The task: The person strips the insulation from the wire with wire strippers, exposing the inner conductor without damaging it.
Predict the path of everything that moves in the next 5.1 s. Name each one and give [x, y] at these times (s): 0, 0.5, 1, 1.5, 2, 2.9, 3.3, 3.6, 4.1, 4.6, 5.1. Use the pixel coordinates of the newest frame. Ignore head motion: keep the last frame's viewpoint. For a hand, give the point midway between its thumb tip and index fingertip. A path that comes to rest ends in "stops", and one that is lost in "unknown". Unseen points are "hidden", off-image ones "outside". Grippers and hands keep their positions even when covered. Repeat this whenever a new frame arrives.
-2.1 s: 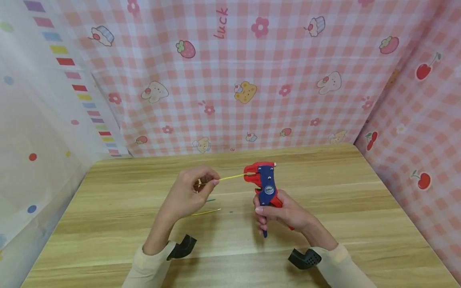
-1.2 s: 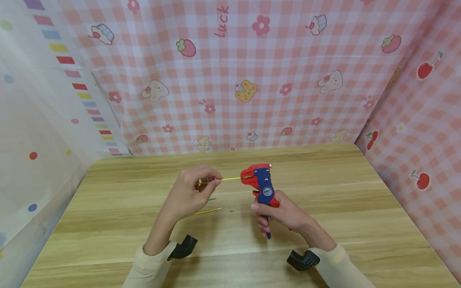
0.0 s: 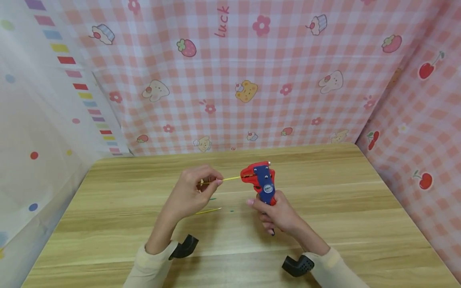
red and blue wire stripper: [267, 189] [266, 188] [266, 189] [269, 186] [273, 183] [281, 178] [285, 180] [290, 185] [294, 192] [292, 194] [293, 196]
thin yellow wire: [220, 180] [216, 178] [215, 177] [212, 178] [207, 176] [197, 181] [196, 186] [195, 189] stops
left hand: [222, 181] [217, 178] [216, 178] [213, 178] [209, 176] [200, 180] [198, 185] [198, 188] stops
right hand: [251, 202] [251, 204] [250, 203] [253, 199] [257, 196] [268, 189] [273, 192] [277, 197] [284, 202] [285, 203] [290, 208]

